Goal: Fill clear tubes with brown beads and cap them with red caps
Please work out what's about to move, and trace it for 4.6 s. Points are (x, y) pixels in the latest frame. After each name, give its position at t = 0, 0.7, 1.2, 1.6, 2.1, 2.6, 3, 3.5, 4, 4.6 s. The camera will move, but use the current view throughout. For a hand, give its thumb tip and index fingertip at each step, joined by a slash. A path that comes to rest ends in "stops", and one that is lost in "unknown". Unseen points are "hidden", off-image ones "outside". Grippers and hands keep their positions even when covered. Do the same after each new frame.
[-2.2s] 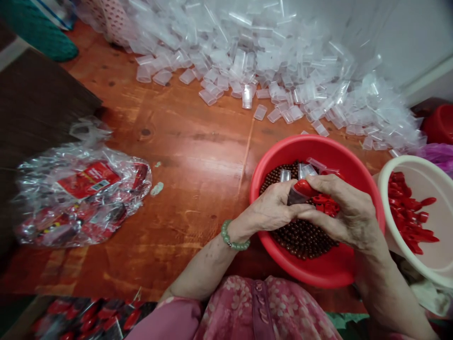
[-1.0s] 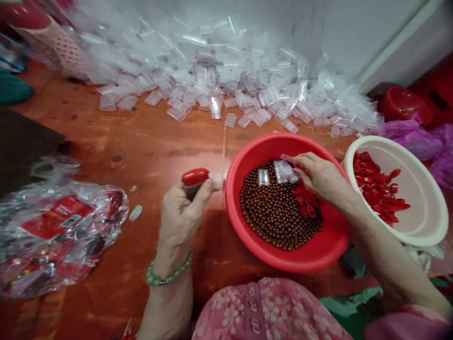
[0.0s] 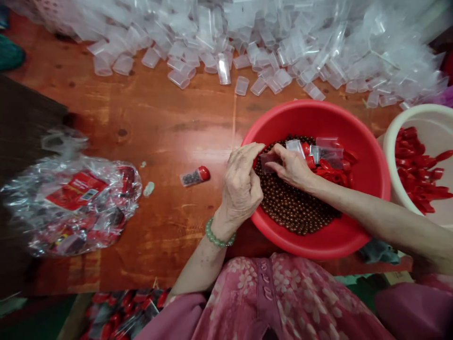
clear plastic tube: (270, 161) (290, 203) (278, 187) (286, 182) (283, 184) (283, 179) (282, 178) (279, 177) (278, 175) (276, 178)
red cap: hidden hidden hidden hidden hidden hidden (335, 160) (287, 168) (282, 165) (280, 169)
left hand: (249, 171)/(266, 147) (283, 198)/(288, 182) (292, 198)/(300, 188) (297, 195)/(302, 179) (293, 192)/(296, 185) (299, 191)/(292, 175) (304, 190)/(294, 180) (295, 186)/(291, 180) (289, 182)/(287, 179) (289, 183)/(289, 181)
right hand: (268, 165)/(269, 161) (278, 201)/(283, 200) (278, 190)/(282, 197) (319, 173)/(313, 175) (327, 162)/(321, 163) (315, 175)/(315, 172) (331, 166)/(321, 154) (291, 172)/(280, 167) (289, 170)/(280, 163) (289, 177)/(278, 175)

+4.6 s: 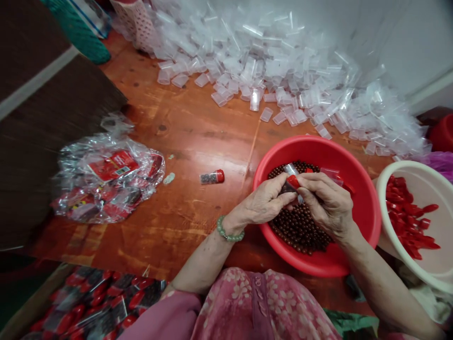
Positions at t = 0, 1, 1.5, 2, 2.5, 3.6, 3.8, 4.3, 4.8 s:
clear plastic tube: (288, 189) (291, 184) (290, 186) (288, 185) (285, 188) (286, 184) (286, 189) (281, 191) (213, 156)
red cap: (293, 182) (295, 176) (292, 177) (290, 177) (290, 181) (288, 176) (288, 176) (282, 183) (218, 152)
left hand: (299, 194)/(298, 193) (298, 187)/(301, 187) (301, 188)/(302, 188) (303, 190)/(302, 192) (305, 200)/(313, 191) (308, 191)/(303, 200) (287, 157)/(310, 189) (271, 180)/(279, 176) (219, 151)/(222, 153)
right hand: (299, 190)/(291, 186) (284, 202)/(292, 167) (283, 196)/(289, 169) (282, 204)/(286, 169) (293, 189)/(287, 178) (277, 204)/(288, 165) (281, 199)/(288, 162) (280, 198)/(282, 167) (307, 184)/(306, 181)

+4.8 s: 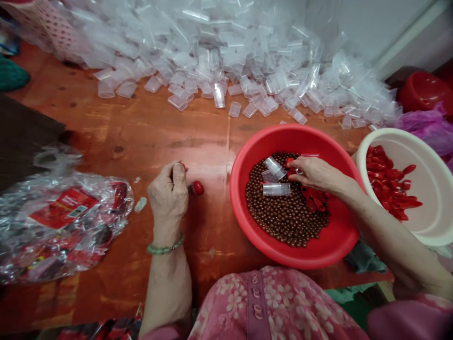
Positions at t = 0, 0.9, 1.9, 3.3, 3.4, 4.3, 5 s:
clear plastic tube: (276, 190) (294, 184) (272, 195) (278, 200) (279, 206) (276, 185) (270, 185)
red cap: hidden hidden hidden hidden hidden (289, 171) (291, 187)
left hand: (184, 165)/(191, 164) (280, 200)/(273, 194) (277, 173)/(276, 160) (286, 210)/(286, 177) (286, 215)/(291, 186) (287, 196)/(284, 175) (295, 191)/(282, 179)
right hand: (291, 175)/(289, 172) (298, 184)/(294, 180) (277, 202)/(273, 206) (299, 194)/(290, 181) (309, 178)/(304, 168) (294, 178)/(293, 169) (284, 199)/(286, 183)

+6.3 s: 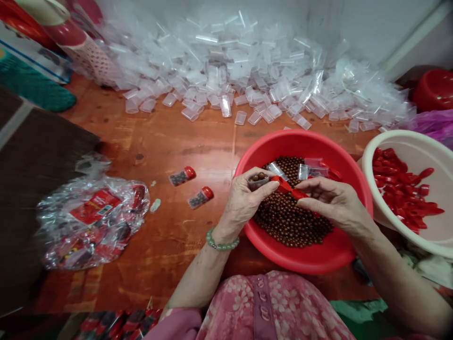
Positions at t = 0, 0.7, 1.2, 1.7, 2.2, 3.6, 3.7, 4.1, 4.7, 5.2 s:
clear plastic tube: (258, 180) (263, 183) (277, 188) (284, 195) (279, 198) (277, 192) (281, 195) (285, 202) (281, 197) (277, 195)
red cap: (290, 190) (279, 183) (300, 161) (298, 175) (296, 192) (301, 171) (301, 172) (300, 175) (297, 181) (284, 194)
left hand: (282, 182)/(277, 180) (288, 185)/(279, 184) (295, 202)/(295, 193) (301, 206)/(299, 197) (298, 209)/(292, 197) (284, 206)/(293, 180) (289, 208)/(297, 187) (296, 213)/(301, 193) (294, 206)/(294, 195) (294, 206)/(304, 195)
right hand: (295, 201)/(295, 190) (282, 194)/(271, 181) (298, 167)/(298, 150) (299, 181)/(295, 164) (300, 195)/(288, 189) (303, 175)/(301, 160) (303, 177)/(302, 161) (302, 179)/(300, 164) (300, 185)/(296, 171) (292, 198)/(281, 194)

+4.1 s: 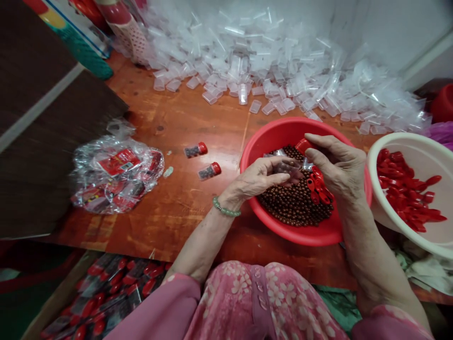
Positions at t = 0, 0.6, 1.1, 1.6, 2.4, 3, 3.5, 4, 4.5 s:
clear plastic tube: (287, 170) (283, 167) (280, 168) (283, 170) (281, 169) (276, 166) (282, 168) (284, 168) (285, 172)
red cap: (304, 146) (300, 151) (287, 163) (304, 158) (294, 161) (282, 157) (288, 158) stops
left hand: (295, 177)/(303, 166) (294, 176)/(296, 169) (294, 177)/(305, 169) (290, 175)/(299, 167) (287, 173)/(298, 166) (293, 171)/(299, 167) (289, 170)/(296, 168) (290, 163)/(287, 166) (288, 185)/(294, 167)
right hand: (304, 151)/(305, 135) (303, 156)/(300, 140) (294, 168)/(284, 159) (306, 164)/(302, 146) (299, 170)/(285, 156) (282, 159)/(274, 150) (288, 161)/(282, 155) (273, 182)/(275, 142) (272, 182)/(276, 145)

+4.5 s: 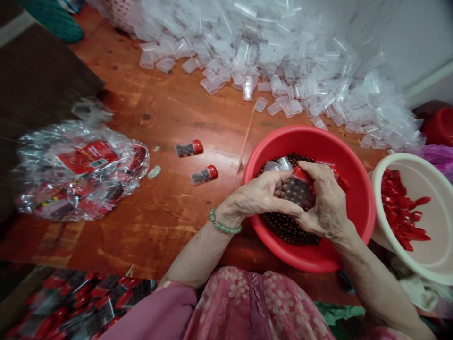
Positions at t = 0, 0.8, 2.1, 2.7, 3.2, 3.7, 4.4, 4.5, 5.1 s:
clear plastic tube: (297, 192) (302, 175) hidden (193, 167) stops
red cap: (303, 175) (308, 160) hidden (202, 161) stops
clear plastic tube: (285, 164) (285, 164) (285, 164) (302, 170) (321, 150) (299, 161) (296, 176) (296, 179) (291, 201)
clear plastic tube: (272, 167) (272, 167) (272, 167) (287, 174) (283, 173) (284, 173) (286, 172) (286, 172) (293, 168)
left hand: (309, 217)/(312, 191) (301, 175)/(306, 169) (251, 159)/(256, 151) (286, 178)/(289, 172) (283, 173)/(283, 168) (272, 168)/(277, 169) (274, 165)/(278, 168) (277, 163)/(282, 165) (291, 199)/(303, 173)
right hand: (283, 204)/(296, 164) (287, 184)/(302, 150) (297, 176)/(296, 169) (296, 177)/(292, 164) (322, 154)/(322, 148) (300, 169)/(292, 168) unknown

